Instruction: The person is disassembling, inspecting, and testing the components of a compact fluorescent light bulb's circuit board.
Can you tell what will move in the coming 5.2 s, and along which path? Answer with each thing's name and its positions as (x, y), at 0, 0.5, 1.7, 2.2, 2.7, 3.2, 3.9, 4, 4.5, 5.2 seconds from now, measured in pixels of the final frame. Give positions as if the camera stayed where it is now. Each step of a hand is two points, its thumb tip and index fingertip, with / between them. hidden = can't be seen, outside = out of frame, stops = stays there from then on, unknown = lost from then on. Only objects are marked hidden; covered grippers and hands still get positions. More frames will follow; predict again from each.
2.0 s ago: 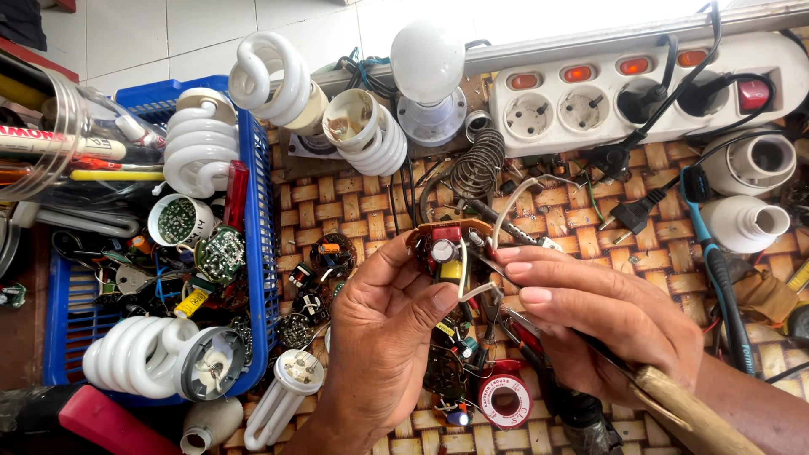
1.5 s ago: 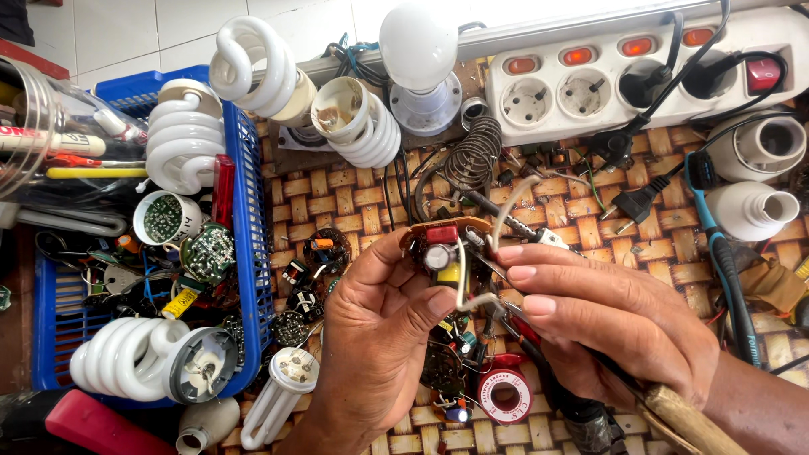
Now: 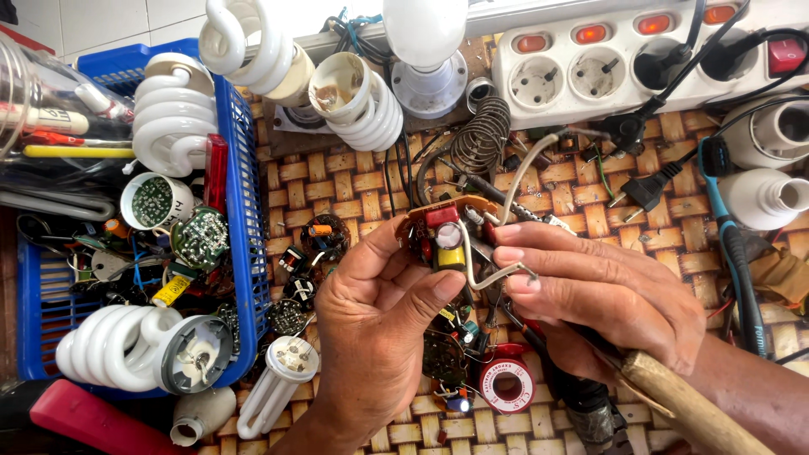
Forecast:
small round circuit board with two white wires: (449, 233) (448, 229) (454, 241) (456, 245) (453, 238) (448, 230) (430, 244) (427, 245) (436, 262) (519, 344)
knife with wooden handle: (628, 368) (580, 386) (640, 383) (659, 389) (646, 378) (666, 361) (530, 231) (512, 247) (465, 258) (419, 269)
left hand: (461, 283)/(432, 221) (453, 276)/(431, 218) (457, 285)/(435, 232) (459, 289)/(436, 232) (457, 284)/(438, 227) (447, 269)/(435, 218) (424, 296)/(396, 214) (425, 300)/(398, 216) (438, 309)/(402, 247) (508, 392)/(514, 388)
right hand: (548, 327)/(519, 288) (531, 341)/(500, 292) (538, 330)/(528, 290) (558, 336)/(539, 295) (548, 322)/(525, 288) (556, 304)/(546, 288) (525, 273)/(571, 286) (509, 282)/(550, 292) (487, 319)/(492, 308) (492, 377)/(497, 377)

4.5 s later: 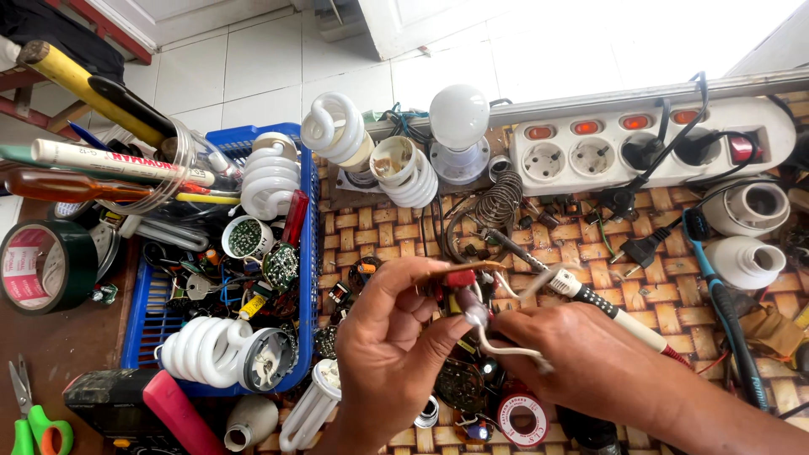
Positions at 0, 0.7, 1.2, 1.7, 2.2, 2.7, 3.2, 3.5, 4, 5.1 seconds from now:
small round circuit board with two white wires: (465, 288) (524, 350) (516, 346) (457, 284) (461, 278) (474, 285) (485, 297) (490, 294) (497, 290) (498, 298)
knife with wooden handle: (485, 300) (446, 310) (437, 307) hidden hidden hidden hidden hidden hidden (476, 331)
left hand: (466, 322)/(442, 276) (517, 388)/(520, 379) (510, 409)/(512, 368) (460, 321)/(426, 275) (460, 309)/(451, 265) (472, 324)/(444, 272) (493, 329)/(468, 285) (496, 331)/(474, 285) (497, 327)/(485, 284) (500, 330)/(476, 275)
right hand: (505, 355)/(509, 346) (509, 412)/(514, 413) (497, 401)/(503, 397) (488, 348)/(498, 335) (488, 351)/(497, 337) (487, 344)/(508, 333) (524, 328)/(514, 259) (517, 327)/(514, 274) (520, 319)/(513, 271) (534, 323)/(532, 262)

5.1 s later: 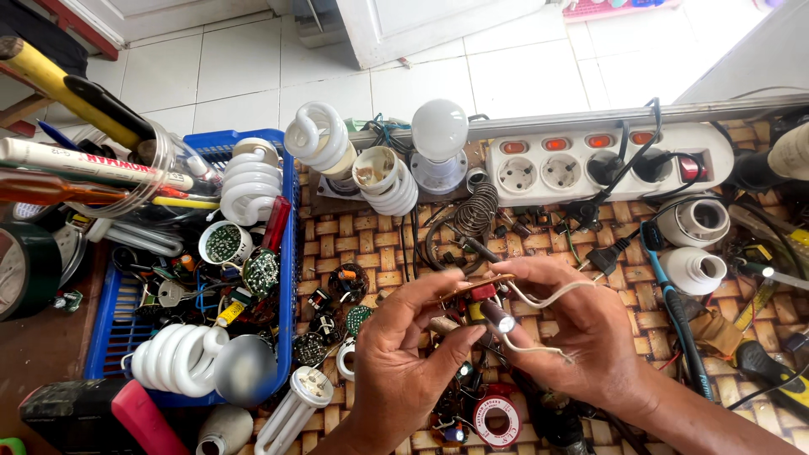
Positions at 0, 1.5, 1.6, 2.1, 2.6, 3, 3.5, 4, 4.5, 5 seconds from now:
small round circuit board with two white wires: (475, 302) (475, 289) (477, 288) (479, 288) (476, 289) (475, 288) (470, 283) (468, 282) (469, 287) (473, 290)
left hand: (477, 332)/(455, 280) (475, 326)/(453, 286) (472, 324)/(456, 279) (458, 312)/(462, 284) (451, 309)/(455, 286) (451, 311)/(453, 285) (445, 304)/(449, 286) stops
right hand: (508, 325)/(506, 268) (497, 333)/(502, 320) (500, 332)/(499, 315) (492, 321)/(498, 305) (496, 328)/(503, 307) (494, 328)/(500, 307) (497, 310)/(501, 293) (492, 319)/(496, 298) (495, 322)/(495, 298) (491, 328)/(498, 307)

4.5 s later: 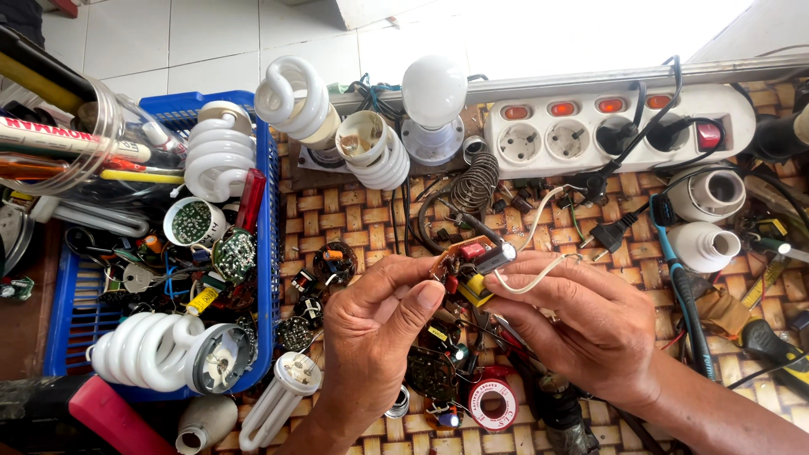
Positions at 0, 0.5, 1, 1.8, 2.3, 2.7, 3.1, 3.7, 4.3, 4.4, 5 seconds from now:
small round circuit board with two white wires: (466, 269) (471, 272) (471, 272) (475, 274) (466, 279) (461, 281) (463, 275) (465, 287) stops
left hand: (438, 290)/(445, 271) (437, 290)/(444, 274) (437, 296)/(445, 277) (447, 304)/(443, 279) (433, 290)/(443, 269) (424, 283)/(442, 280) (427, 284)/(442, 266) (473, 329)/(452, 261) (463, 323)/(448, 267) stops
right hand: (495, 306)/(495, 281) (490, 313)/(499, 292) (488, 310)/(501, 289) (487, 317)/(502, 288) (501, 309)/(493, 293) (502, 312)/(489, 289) (525, 332)/(485, 298) (529, 352)/(493, 319) (489, 333)/(512, 273) (488, 329)/(510, 264) (499, 317)/(516, 294)

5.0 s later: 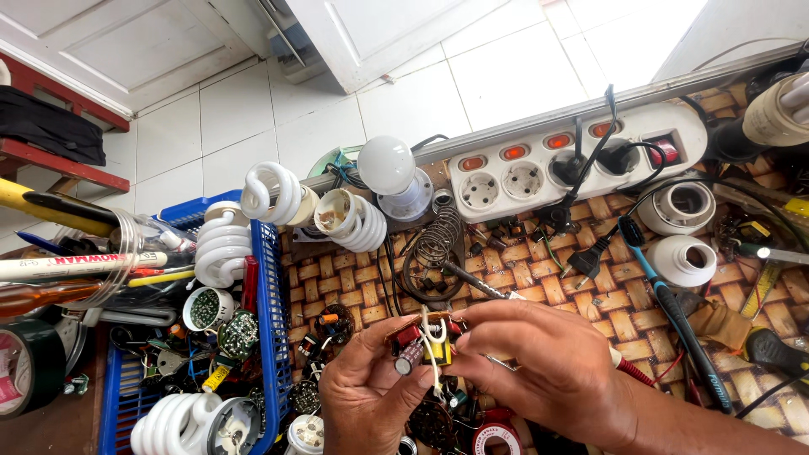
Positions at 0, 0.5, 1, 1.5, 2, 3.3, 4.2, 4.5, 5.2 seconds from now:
small round circuit board with two white wires: (426, 341) (427, 338) (428, 329) (372, 304) (348, 327) (415, 314) (411, 316) (410, 314) (325, 315)
knife with wooden handle: hidden hidden hidden (454, 359) (480, 318) (507, 388) (508, 407) (561, 388) (418, 377)
left hand: (432, 372)/(411, 324) (430, 368)/(409, 323) (427, 359)/(408, 317) (381, 336)/(350, 287) (355, 361)/(325, 313) (423, 342)/(410, 304) (420, 340)/(408, 304) (415, 338)/(410, 302) (338, 341)/(331, 308)
right hand: (453, 371)/(466, 346) (457, 372)/(455, 345) (451, 364)/(455, 339) (471, 384)/(486, 362) (493, 351)/(515, 358) (451, 352)/(445, 338) (462, 368)/(443, 342) (499, 360)/(485, 347) (425, 417)/(458, 394)

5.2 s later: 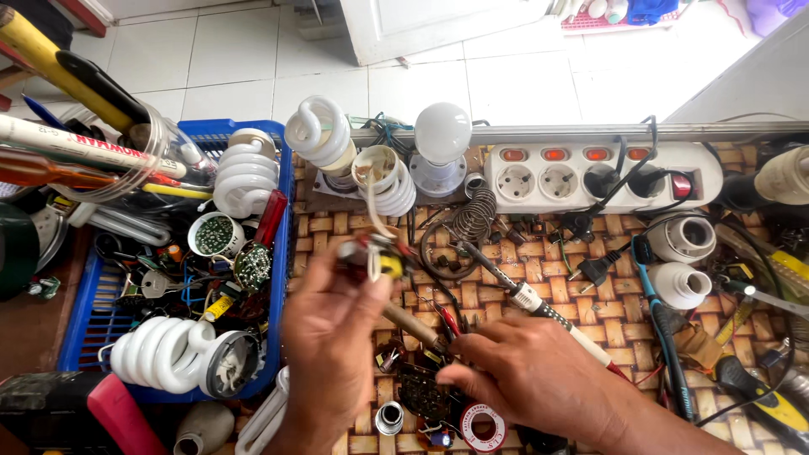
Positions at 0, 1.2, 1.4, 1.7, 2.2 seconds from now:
small round circuit board with two white wires: (375, 259) (465, 299) (465, 301) (454, 307) (428, 288)
knife with wooden handle: (436, 343) (448, 371) stops
left hand: (387, 286)/(380, 254) (474, 338)/(446, 249) (475, 334)/(469, 285) (437, 314)/(456, 280) (429, 306)/(428, 269)
right hand: (438, 380)/(470, 366) (512, 351)/(502, 329) (506, 346)/(500, 321) (491, 336)/(492, 321) (498, 291)/(492, 280)

